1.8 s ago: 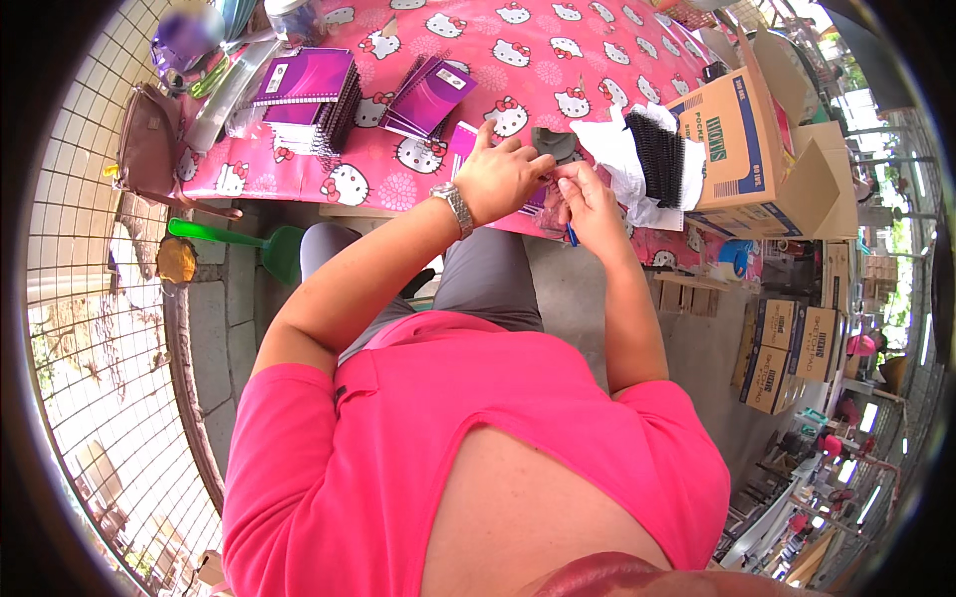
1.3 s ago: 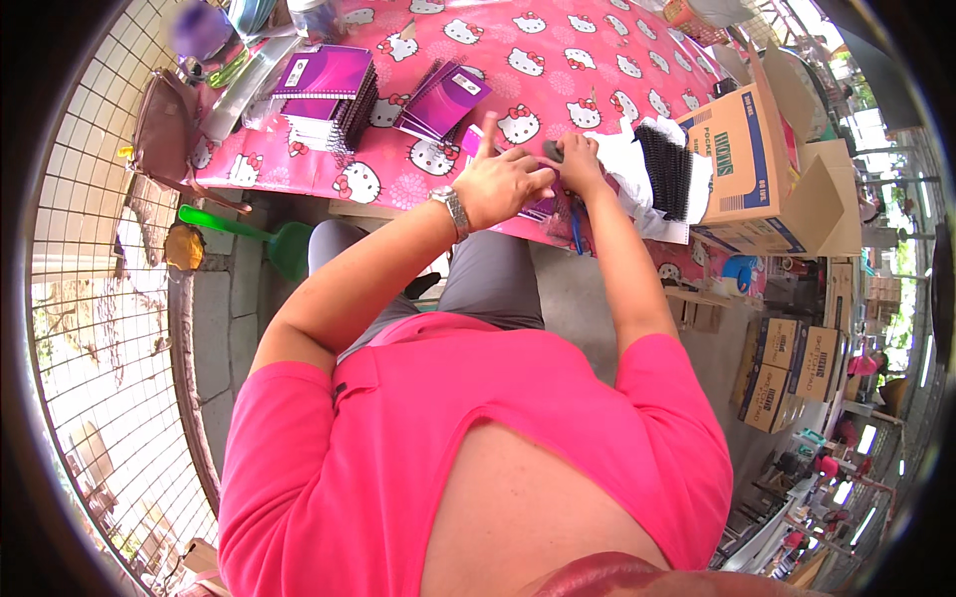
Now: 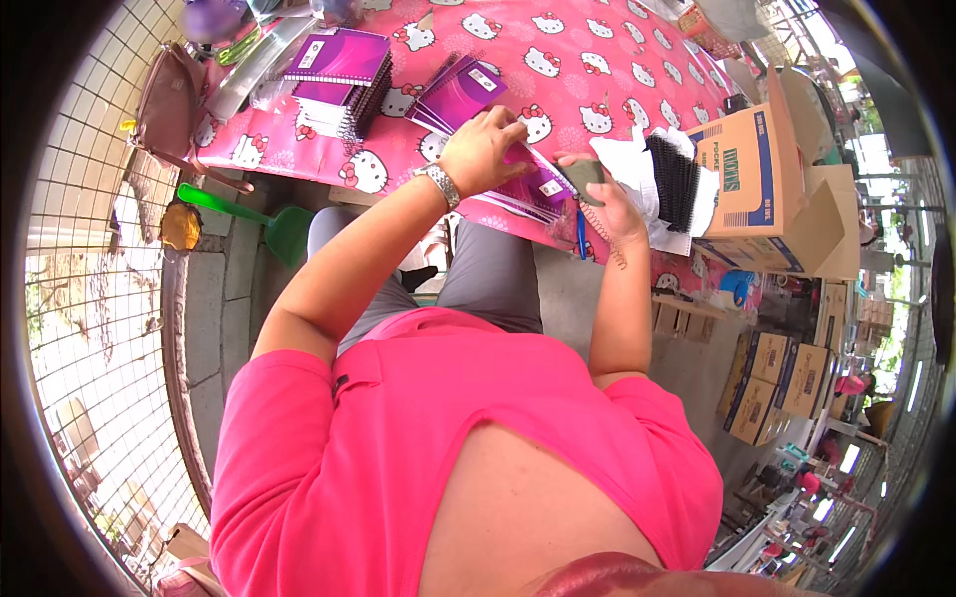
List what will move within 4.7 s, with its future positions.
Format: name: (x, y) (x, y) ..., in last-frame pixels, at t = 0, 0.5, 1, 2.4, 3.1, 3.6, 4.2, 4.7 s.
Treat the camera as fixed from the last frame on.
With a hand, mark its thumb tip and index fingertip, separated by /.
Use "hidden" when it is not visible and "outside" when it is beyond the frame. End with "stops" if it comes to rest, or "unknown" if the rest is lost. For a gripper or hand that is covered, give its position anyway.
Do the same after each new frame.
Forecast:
gray-green rubber pad: (584, 179) (583, 188) (607, 142) (603, 150) (603, 150) (603, 150) (603, 150) (585, 140)
black spiral coil: (593, 221) (591, 229) (580, 202) (550, 166) (544, 162) (543, 169) (540, 167) (545, 161)
left hand: (529, 166)/(521, 137) (534, 187)/(518, 152) (540, 183)/(515, 149) (534, 173)/(509, 150) (541, 174)/(511, 145) (535, 178)/(510, 152) (529, 175)/(509, 151) (539, 171)/(534, 149)
right hand: (600, 187)/(569, 159) (600, 192)/(562, 166) (597, 144)/(599, 130) (551, 179)/(564, 168) (560, 175)/(554, 161) (545, 185)/(549, 166) (595, 114)/(591, 116) (606, 145)/(606, 119)

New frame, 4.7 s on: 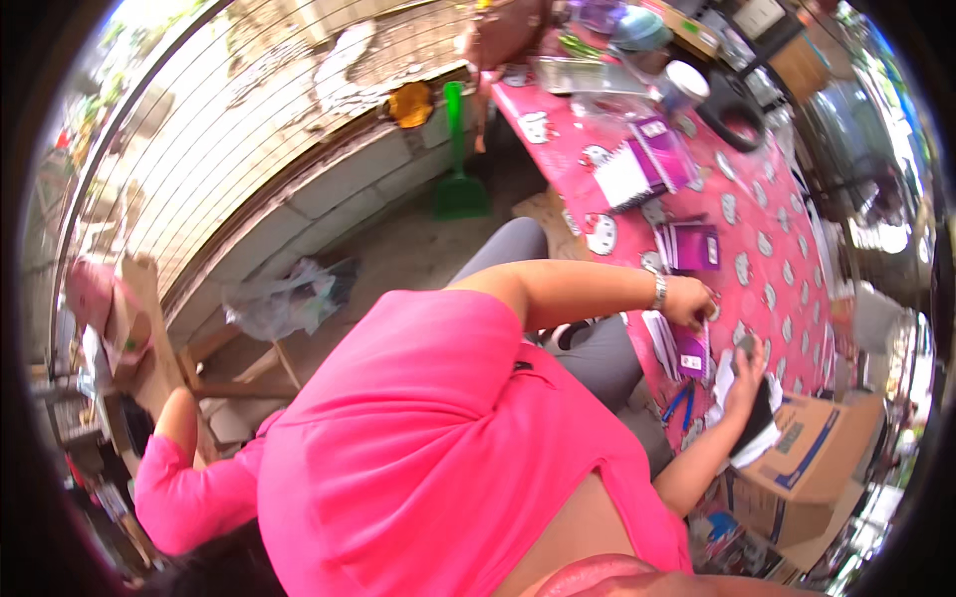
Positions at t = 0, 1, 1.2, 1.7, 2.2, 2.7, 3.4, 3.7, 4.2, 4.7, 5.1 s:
gray-green rubber pad: (744, 349) (740, 368) (739, 367) (727, 345) hidden hidden (718, 337) (722, 342) (732, 354) (725, 357) (724, 349)
right hand: (742, 363)/(755, 346) (756, 381)/(763, 349) (752, 371)/(756, 344) (716, 350)/(723, 332) (716, 341)/(720, 339) (711, 333)/(719, 329) (710, 345)/(719, 325) (708, 345)/(711, 329) (733, 349)/(730, 327) (736, 351)/(723, 334) (733, 346)/(720, 334)

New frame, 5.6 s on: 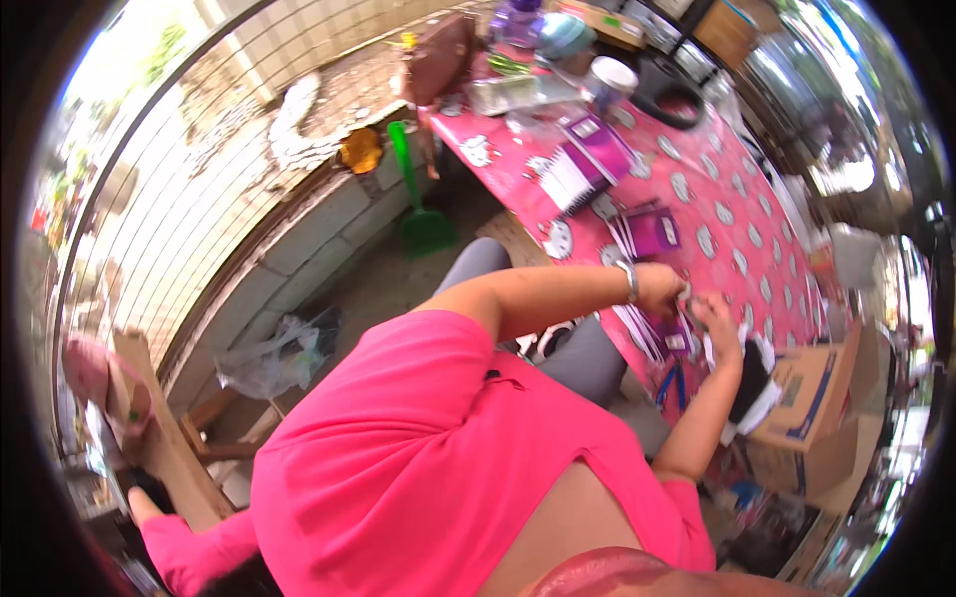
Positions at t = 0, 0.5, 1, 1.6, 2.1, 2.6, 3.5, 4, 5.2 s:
purple notebook: (671, 328) (677, 326) (665, 309) (675, 322) (682, 294) (682, 295) (680, 310) (692, 260) (670, 218)
gray-green rubber pad: (695, 315) (705, 336) stops
blue-handled pliers: (672, 384) (672, 384) (672, 384) (674, 378) (677, 315) (679, 316) (693, 319) (717, 367) (714, 374)
black spiral coil: hidden (690, 317) (674, 300) (685, 309) (688, 286) (687, 287) (685, 300) hidden hidden
left hand: (669, 319)/(672, 301) (678, 300)/(667, 293) (665, 304)/(664, 284) (671, 300)/(666, 284) (668, 297)/(654, 287) (660, 295)/(654, 282) (651, 294)/(654, 288) (695, 251)/(701, 240) (653, 324)/(664, 324)
right hand: (704, 301)/(698, 299) (731, 333)/(746, 329) (673, 309)/(673, 298) (669, 379)/(687, 379) (650, 325)/(680, 315) (648, 326)/(678, 314) (651, 330)/(677, 318) (683, 368)/(697, 366) (740, 354)/(742, 344)

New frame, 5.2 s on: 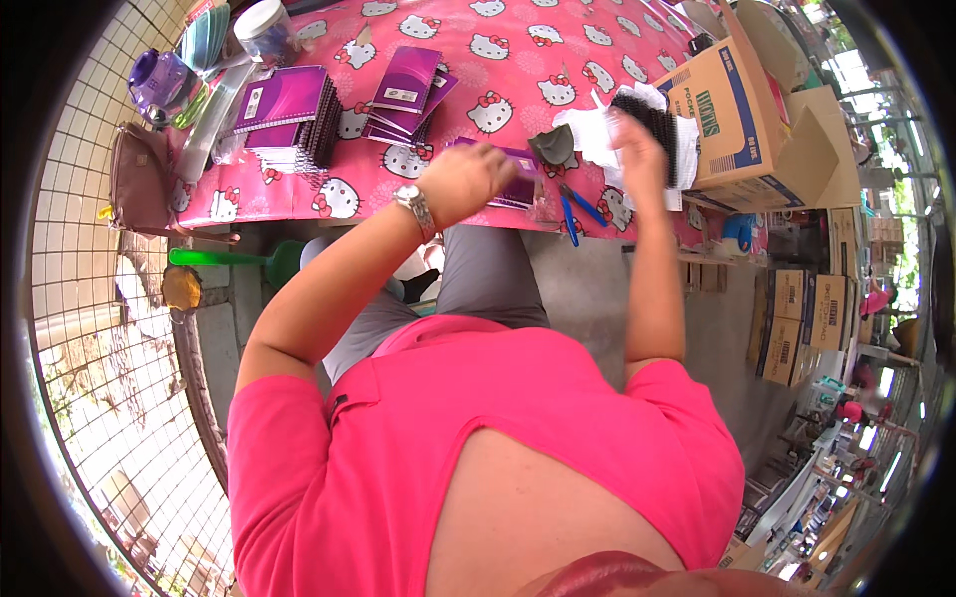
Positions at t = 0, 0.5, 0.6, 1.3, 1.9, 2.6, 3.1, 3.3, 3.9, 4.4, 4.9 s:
purple notebook: (505, 161) (514, 152) (517, 154) (476, 147) (490, 148) (514, 173) (513, 173) (517, 173) (516, 155) (510, 162) (529, 158)
gray-green rubber pad: (553, 145) (553, 145) (553, 145) (553, 145) (551, 147) (547, 166) (550, 145) (542, 140) (547, 138) (547, 146) (547, 146)
blue-handled pliers: (575, 207) (575, 207) (575, 207) (575, 207) (575, 207) (575, 207) (575, 207) (575, 207) (575, 207) (537, 204) (487, 205)
black spiral coil: hidden (555, 156) (558, 160) (557, 173) (566, 189) (576, 207) (555, 186) (549, 175) (536, 144) (518, 146) (538, 142)
left hand: (489, 182)/(502, 171) (527, 156)/(510, 135) (527, 156)/(510, 137) (532, 171)/(538, 154) (533, 174)/(535, 150) (517, 179)/(511, 149) (502, 159)/(499, 137) (505, 159)/(503, 135) (501, 139)/(498, 126) (481, 150)/(476, 139) (483, 158)/(490, 141)
right hand: (613, 127)/(608, 115) (554, 163)/(557, 148) (552, 165)/(555, 151) (552, 174)/(555, 159) (546, 159)/(555, 142) (557, 179)/(539, 156) (573, 159)/(539, 135) (556, 155)/(526, 134) (545, 157)/(558, 133) (538, 211)/(559, 181) (506, 191)/(497, 173)

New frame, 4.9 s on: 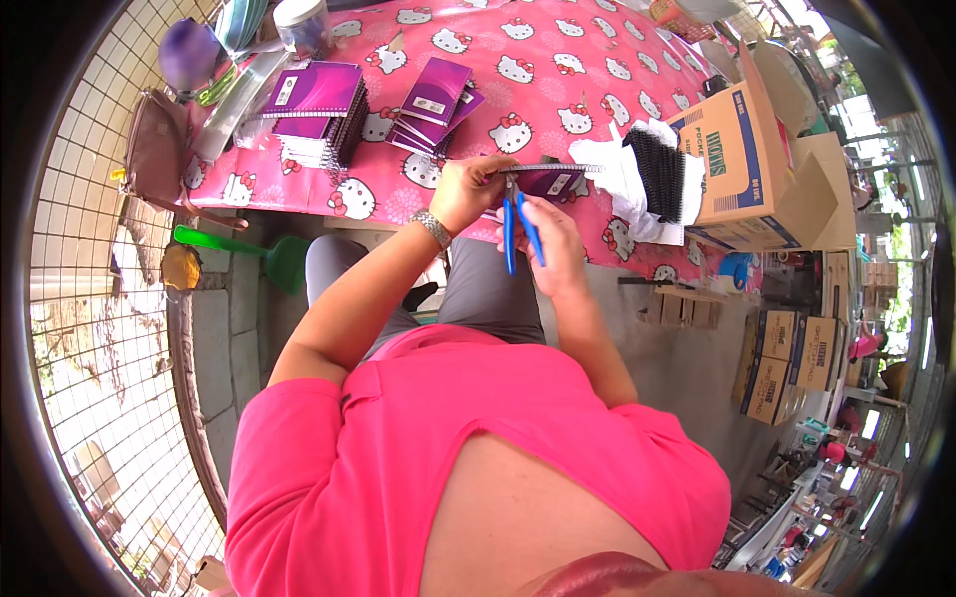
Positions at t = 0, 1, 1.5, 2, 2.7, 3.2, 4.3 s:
purple notebook: (547, 181) (441, 93) stops
gray-green rubber pad: (564, 172) (564, 172) (564, 172) (564, 172) (556, 167) (572, 194) (555, 165)
blue-handled pliers: (517, 218) (594, 240) stops
black spiral coil: hidden (657, 163) (577, 203) (564, 202) (568, 211) (575, 264) (554, 188)
left hand: (502, 176)/(510, 160) (515, 222)/(527, 214) (533, 197)/(528, 181) (533, 199)/(531, 183) (540, 206)/(539, 192) (533, 212)/(527, 185) (502, 169)/(511, 153)
right hand: (523, 210)/(515, 192) (659, 160)/(663, 160) (568, 202)/(568, 188) (564, 208)/(561, 192) (552, 172)/(573, 162) (581, 215)/(559, 184) (560, 176)/(535, 152)

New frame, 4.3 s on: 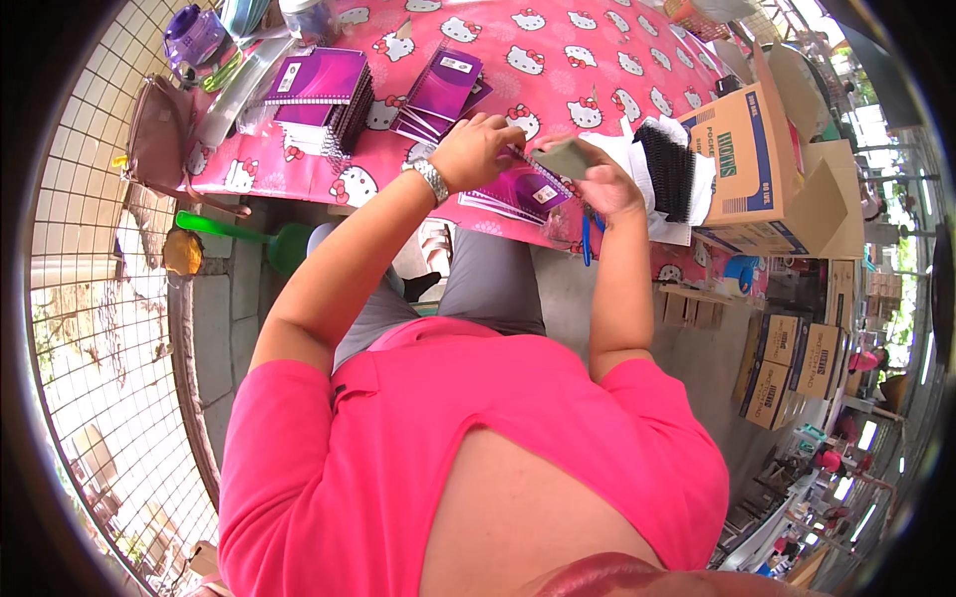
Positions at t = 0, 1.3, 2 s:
purple notebook: (530, 182) (531, 153) (535, 150)
blue-handled pliers: (589, 231) (502, 180) (520, 187)
black spiral coil: (560, 182) (532, 139) (536, 139)
left hand: (508, 160)/(518, 144) (500, 149)/(495, 142) (503, 160)/(500, 156)
right hand: (567, 170)/(542, 145) (504, 203)/(528, 164) (511, 206)/(528, 175)

